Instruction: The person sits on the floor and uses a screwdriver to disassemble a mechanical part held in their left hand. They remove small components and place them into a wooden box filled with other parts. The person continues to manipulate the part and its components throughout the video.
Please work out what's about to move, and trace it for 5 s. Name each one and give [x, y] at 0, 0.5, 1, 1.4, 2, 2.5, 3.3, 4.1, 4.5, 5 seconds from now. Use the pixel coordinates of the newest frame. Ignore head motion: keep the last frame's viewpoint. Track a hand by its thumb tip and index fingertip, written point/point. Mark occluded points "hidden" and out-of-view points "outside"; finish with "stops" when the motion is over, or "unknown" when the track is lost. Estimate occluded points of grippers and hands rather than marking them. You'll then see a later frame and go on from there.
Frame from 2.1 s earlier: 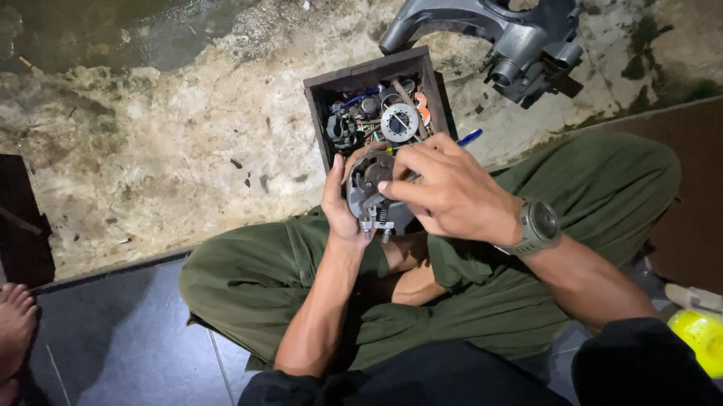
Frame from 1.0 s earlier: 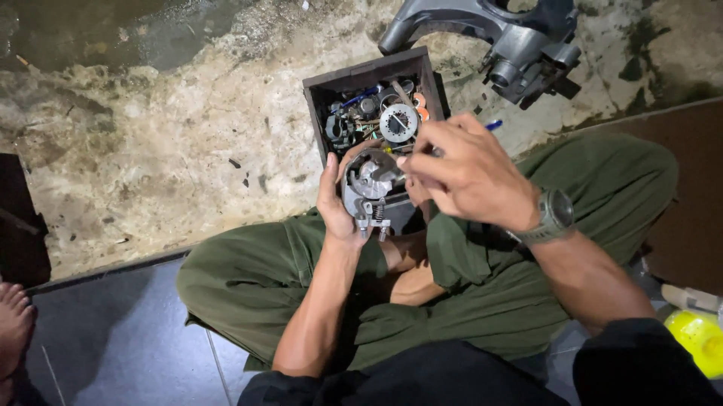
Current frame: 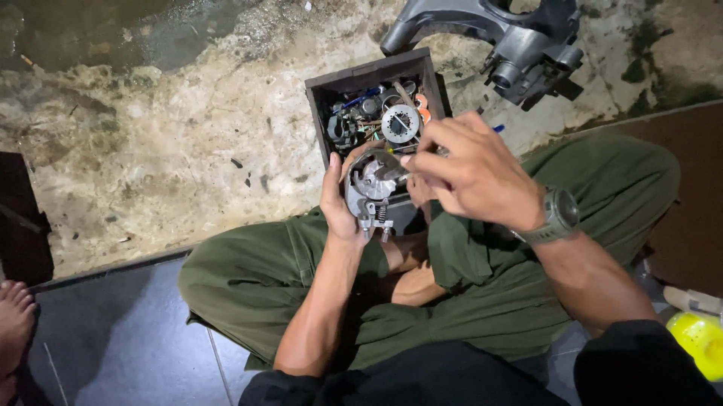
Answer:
left hand: [329, 156]/[376, 141] [331, 156]/[373, 141] [330, 157]/[374, 140] [338, 153]/[383, 140] [333, 153]/[381, 139] [341, 155]/[377, 138] [355, 165]/[379, 141] [344, 168]/[371, 142] stops
right hand: [423, 170]/[425, 177] [402, 189]/[400, 199] [414, 181]/[419, 191] [405, 183]/[404, 189] [409, 181]/[409, 184] [411, 176]/[409, 184] [408, 182]/[409, 188] [410, 180]/[412, 177] [414, 176]/[417, 168] [404, 183]/[412, 180]

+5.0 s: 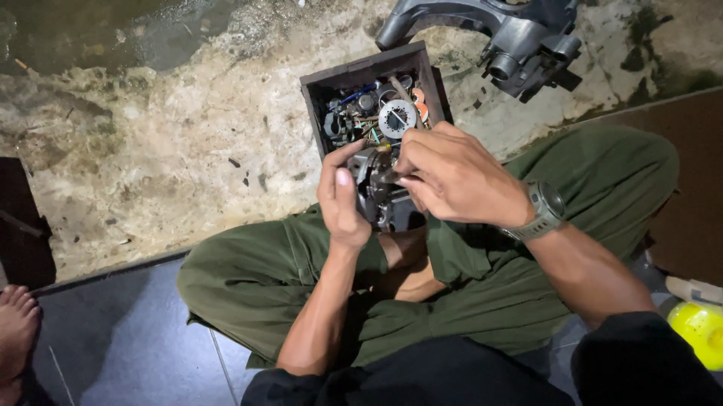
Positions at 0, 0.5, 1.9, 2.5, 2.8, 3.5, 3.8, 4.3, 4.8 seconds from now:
gray metal mechanical part with spring: [374, 186] [368, 187] [377, 191] [376, 192] [378, 193] [380, 199] [379, 198] [380, 199] [374, 198]
blue-handled screwdriver tool: [399, 176] [402, 170] [406, 161] [414, 157] [414, 157] [406, 170] [406, 171] [407, 161] [409, 159]
left hand: [342, 171]/[360, 141] [328, 175]/[355, 142] [344, 165]/[372, 144] [349, 173]/[377, 148] [351, 177]/[381, 152] [352, 180]/[382, 158] [350, 179]/[382, 157] [344, 167]/[389, 156] [331, 160]/[380, 147]
right hand: [401, 180]/[409, 177] [406, 174]/[415, 169] [408, 160]/[417, 164] [418, 158]/[415, 152] [415, 157]/[412, 153] [414, 159]/[410, 164] [415, 161]/[410, 168] [416, 153]/[411, 157] [412, 152]/[416, 157]

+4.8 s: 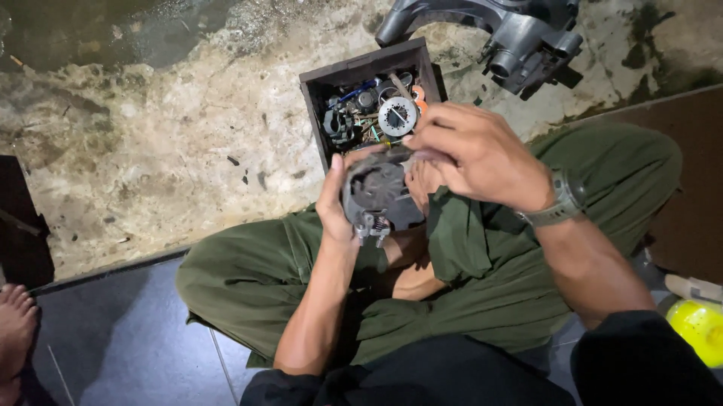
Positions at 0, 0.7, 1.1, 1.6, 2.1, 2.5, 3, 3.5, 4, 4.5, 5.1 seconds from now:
gray metal mechanical part with spring: [375, 195] [364, 179] [370, 180] [369, 179] [368, 176] [366, 179] [368, 175] [351, 189] [324, 208] [338, 207] [346, 183]
blue-handled screwdriver tool: [411, 156] [406, 158] [404, 168] [402, 160] [399, 165] [400, 156] [401, 148] [382, 172] [356, 204] [357, 191] [367, 139]
left hand: [332, 157]/[381, 143] [330, 146]/[365, 129] [338, 149]/[371, 129] [345, 152]/[371, 133] [343, 155]/[369, 130] [344, 160]/[368, 131] [348, 153]/[371, 128] [316, 168]/[347, 153] [295, 196]/[320, 180] [309, 191]/[340, 181] [317, 168]/[346, 158]
right hand: [414, 148]/[418, 154] [411, 160]/[418, 159] [406, 172]/[414, 171] [407, 162]/[414, 161] [405, 171]/[404, 164] [409, 160]/[405, 155] [410, 152]/[400, 143] [391, 178]/[378, 168] [356, 208]/[344, 198] [362, 194]/[347, 182] [366, 147]/[360, 132]

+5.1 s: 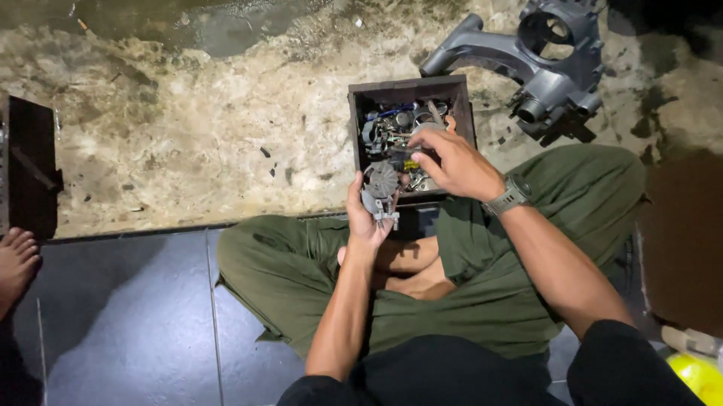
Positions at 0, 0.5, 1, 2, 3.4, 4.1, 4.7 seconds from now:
blue-handled screwdriver tool: [416, 150] [421, 144] [407, 171] [409, 179] stops
right hand: [414, 157]/[410, 143] [424, 152]/[422, 141] [410, 172]/[406, 168] [415, 178]/[407, 181] [426, 167]/[421, 174] [430, 166]/[423, 170] [422, 172]/[420, 179]

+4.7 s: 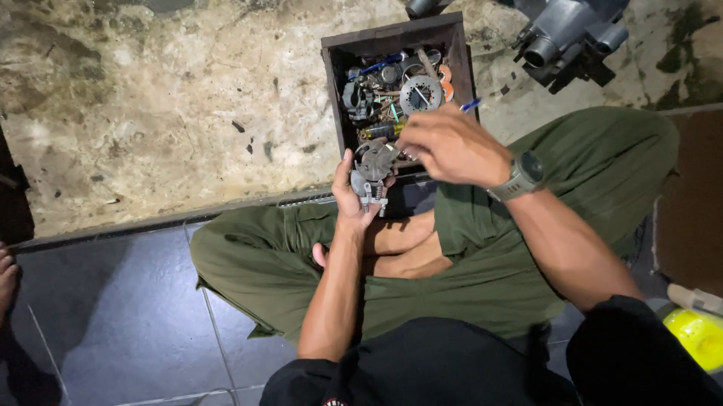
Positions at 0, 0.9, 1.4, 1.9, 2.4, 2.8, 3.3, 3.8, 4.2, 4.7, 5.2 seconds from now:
right hand: [410, 149]/[408, 156] [408, 159]/[411, 160] [415, 145]/[412, 155] [406, 160]/[405, 166] [423, 144]/[419, 151] [420, 149]/[415, 156] [411, 163]/[409, 164] [416, 150]/[412, 156] [409, 150]/[407, 156] [420, 140]/[417, 146] [401, 164]/[400, 169]

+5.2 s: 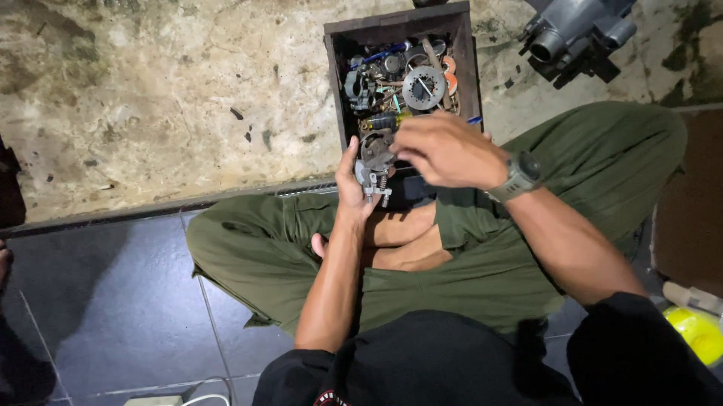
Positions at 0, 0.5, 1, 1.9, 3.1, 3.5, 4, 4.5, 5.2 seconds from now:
blue-handled screwdriver tool: [393, 152] [392, 142] [396, 133] [391, 151] [399, 124] [398, 124] [399, 156] [399, 127] [406, 124]
right hand: [405, 154]/[403, 159] [401, 142]/[402, 147] [406, 138]/[410, 139] [398, 154]/[402, 154] [407, 125]/[409, 127] [407, 127]/[410, 127] [404, 157]/[406, 156] [407, 130]/[409, 133] [414, 122]/[412, 125]

